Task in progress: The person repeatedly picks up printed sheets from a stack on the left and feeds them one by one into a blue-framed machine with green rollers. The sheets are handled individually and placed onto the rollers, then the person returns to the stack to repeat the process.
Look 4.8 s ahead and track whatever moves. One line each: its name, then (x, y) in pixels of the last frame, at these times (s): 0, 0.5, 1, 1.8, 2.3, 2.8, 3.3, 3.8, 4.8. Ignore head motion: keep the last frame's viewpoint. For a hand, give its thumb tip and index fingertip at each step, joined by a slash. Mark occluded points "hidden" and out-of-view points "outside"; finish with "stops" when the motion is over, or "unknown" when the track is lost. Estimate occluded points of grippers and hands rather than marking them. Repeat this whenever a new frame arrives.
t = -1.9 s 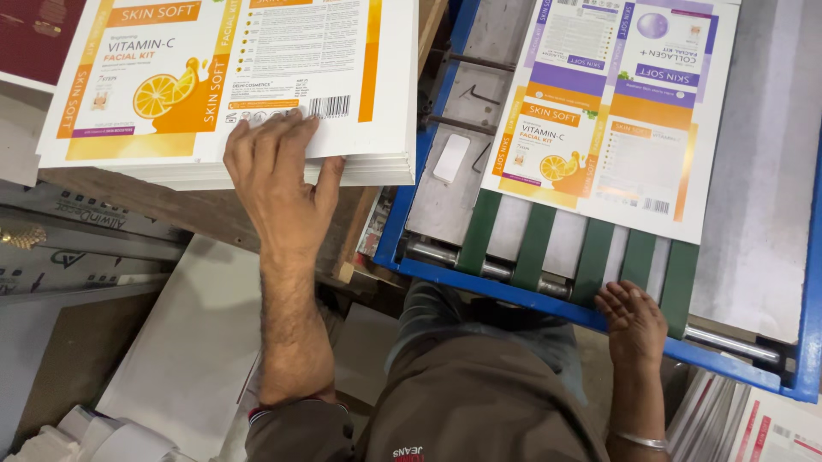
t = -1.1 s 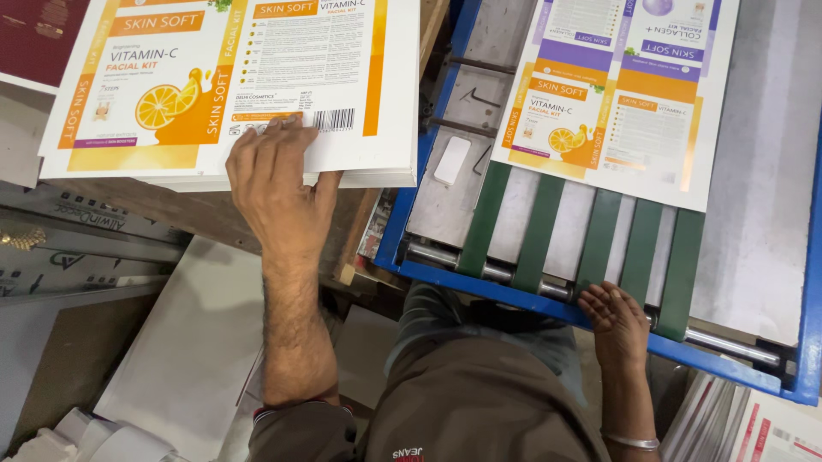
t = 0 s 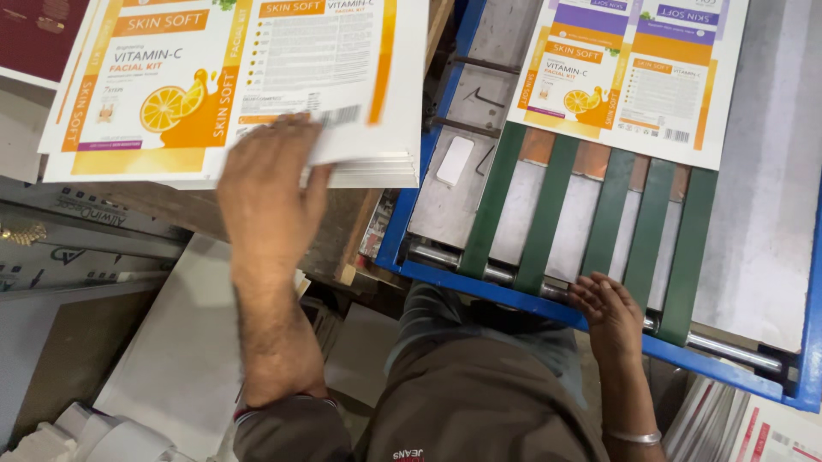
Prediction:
printed orange and purple carton sheet: (244, 80) (251, 113) (413, 178) (605, 247) (650, 227) (652, 212) (657, 200) (678, 167) (678, 167)
left hand: (321, 161)/(309, 125) (325, 192)/(326, 157) (526, 373)/(525, 324) (324, 234)/(303, 208) (396, 187)/(364, 164) (394, 199)/(359, 168) (391, 209)/(354, 181) (382, 222)/(348, 195) (376, 245)/(341, 219)
right hand: (606, 282)/(596, 275) (576, 268)/(559, 257) (568, 256)/(566, 219) (672, 352)/(693, 335) (690, 347)/(706, 328) (703, 316)/(710, 306) (697, 300)/(695, 282) (673, 330)/(657, 320) (636, 359)/(624, 349)

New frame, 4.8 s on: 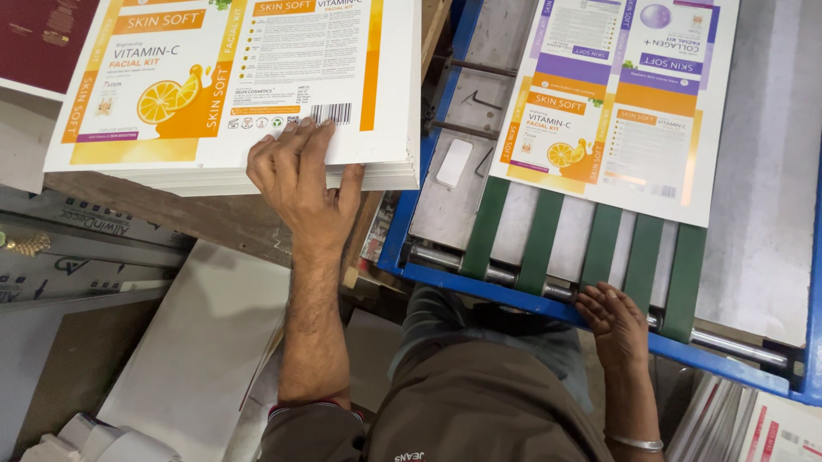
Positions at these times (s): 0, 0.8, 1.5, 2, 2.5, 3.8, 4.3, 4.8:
printed orange and purple carton sheet: (242, 77) (242, 77) (217, 76) (247, 45) (283, 9) (599, 136) (594, 213) (593, 190)
left hand: (361, 155)/(329, 127) (355, 173)/(324, 145) (322, 203)/(301, 172) unknown
right hand: (611, 288)/(600, 283) (609, 301)/(599, 293) (582, 310)/(572, 299) (519, 320)/(510, 309) (491, 275)/(479, 251) (686, 258)/(696, 244) (678, 297)/(682, 290) (676, 255)/(680, 243)

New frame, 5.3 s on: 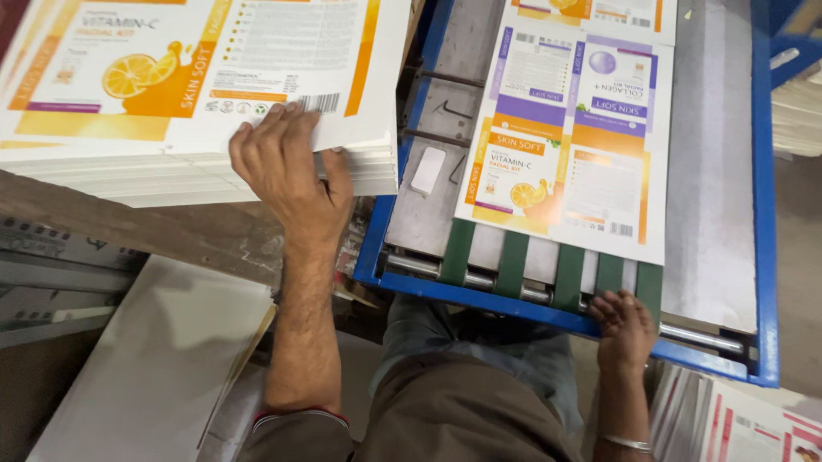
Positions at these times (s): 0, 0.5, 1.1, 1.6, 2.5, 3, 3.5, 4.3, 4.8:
printed orange and purple carton sheet: (205, 67) (205, 67) (205, 67) (205, 67) (547, 100) (603, 173) (583, 216) (570, 215) (575, 187)
printed orange and purple carton sheet: hidden hidden hidden hidden (219, 87) (219, 87) (207, 95) (208, 105) (214, 102)
left hand: (330, 139)/(313, 114) (327, 142)/(310, 116) (322, 130)/(307, 106) (324, 122)/(311, 97) (518, 248)/(505, 205) (355, 145)/(330, 115) (342, 141)/(312, 120) (343, 153)/(309, 130) (343, 158)/(309, 133)
right hand: (630, 292)/(622, 284) (622, 299)/(614, 294) (614, 291)/(608, 285) (610, 287)/(605, 281) (637, 205)/(652, 170) (653, 266)/(671, 248) (633, 321)/(651, 304) (623, 338)/(640, 319) (628, 301)/(636, 291)

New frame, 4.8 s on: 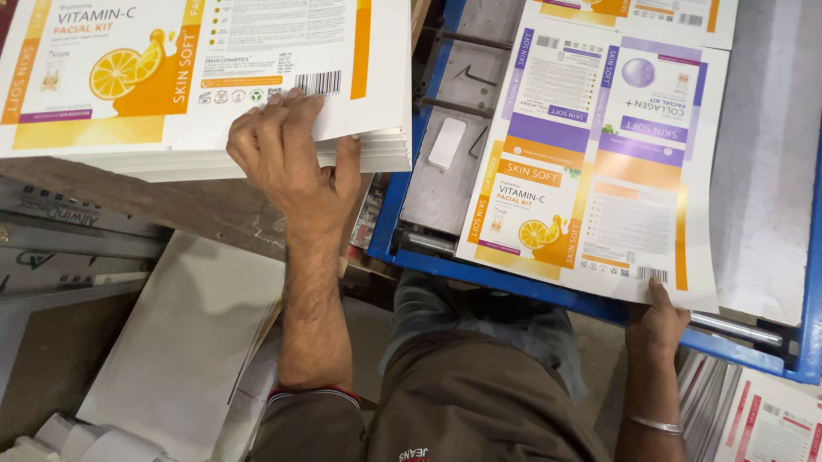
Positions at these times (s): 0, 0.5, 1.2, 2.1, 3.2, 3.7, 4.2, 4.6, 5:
printed orange and purple carton sheet: (601, 157) outside stops
printed orange and purple carton sheet: (205, 67) (207, 68) (204, 62) (192, 62) (338, 89) (544, 95) (666, 110) (651, 142) (623, 140)
left hand: (352, 125)/(316, 99) (356, 123)/(320, 95) (358, 124)/(319, 87) (311, 124)/(300, 85) (462, 180)/(467, 131) (469, 243)/(442, 167) (364, 116)/(337, 77) (346, 81)/(326, 74) (353, 102)/(323, 79)
right hand: (655, 277)/(665, 266) (644, 273)/(635, 264) (641, 265)/(626, 260) (623, 267)/(610, 261) (583, 211)/(550, 170) (646, 185)/(671, 145) (754, 241)/(772, 217) (730, 260)/(743, 239) (692, 266)/(707, 250)

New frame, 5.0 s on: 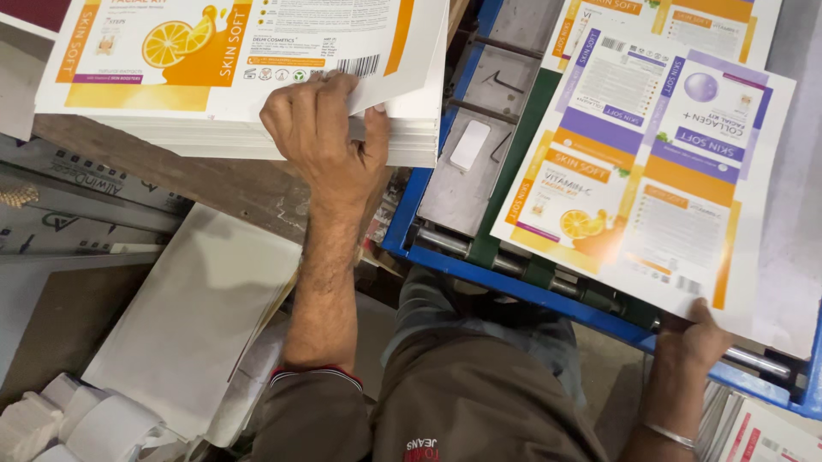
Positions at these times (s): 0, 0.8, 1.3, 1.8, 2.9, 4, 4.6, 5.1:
printed orange and purple carton sheet: (645, 164) (613, 192) (623, 168) outside stops
printed orange and purple carton sheet: (238, 54) (236, 61) (238, 57) (239, 63) (193, 42) (448, 78) (664, 128) (685, 144)
left hand: (379, 103)/(352, 78) (366, 107)/(341, 85) (370, 106)/(345, 86) (385, 104)/(356, 78) (309, 57)/(299, 36) (600, 222)/(603, 198) (417, 109)/(377, 49) (398, 108)/(372, 72)
right hand: (702, 297)/(719, 282) (661, 340)/(680, 324) (677, 306)/(686, 299) (683, 310)/(673, 303) (666, 299)/(663, 292) (633, 168)/(627, 130) (746, 259)/(771, 232) (750, 287)/(768, 263)

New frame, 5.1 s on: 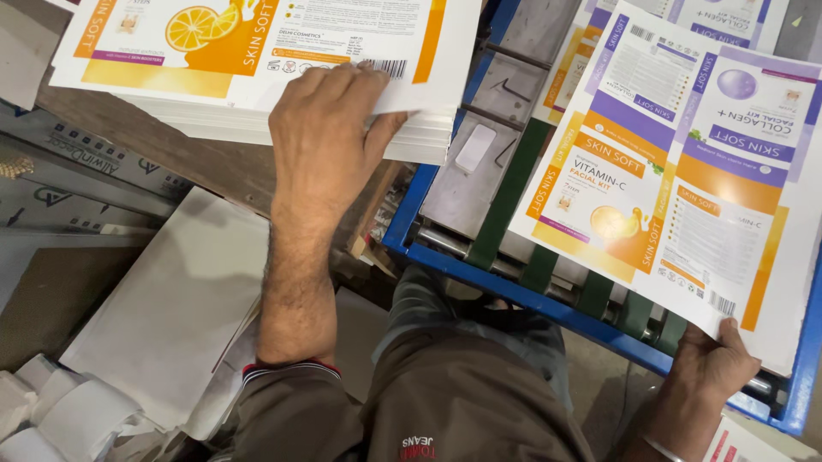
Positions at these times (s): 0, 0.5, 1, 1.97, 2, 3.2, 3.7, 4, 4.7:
printed orange and purple carton sheet: (681, 173) (679, 176) (673, 182) (638, 206) (638, 205) (669, 155) stops
printed orange and purple carton sheet: (263, 49) (251, 47) (260, 47) (275, 32) (272, 34) (258, 35) (250, 29) outside outside
left hand: (404, 114)/(381, 76) (372, 82)/(361, 41) (394, 91)/(371, 61) (398, 96)/(374, 64) (396, 99)/(372, 66) (365, 112)/(345, 82) (346, 117)/(338, 87) (306, 125)/(302, 96) (279, 134)/(271, 94)
right hand: (733, 318)/(752, 296) (733, 320)/(746, 300) (724, 329)/(737, 309) (659, 358)/(681, 343) (658, 357)/(681, 342) (657, 327)/(649, 318) (646, 323)/(636, 311) (625, 340)/(618, 329) (614, 339)/(609, 328)

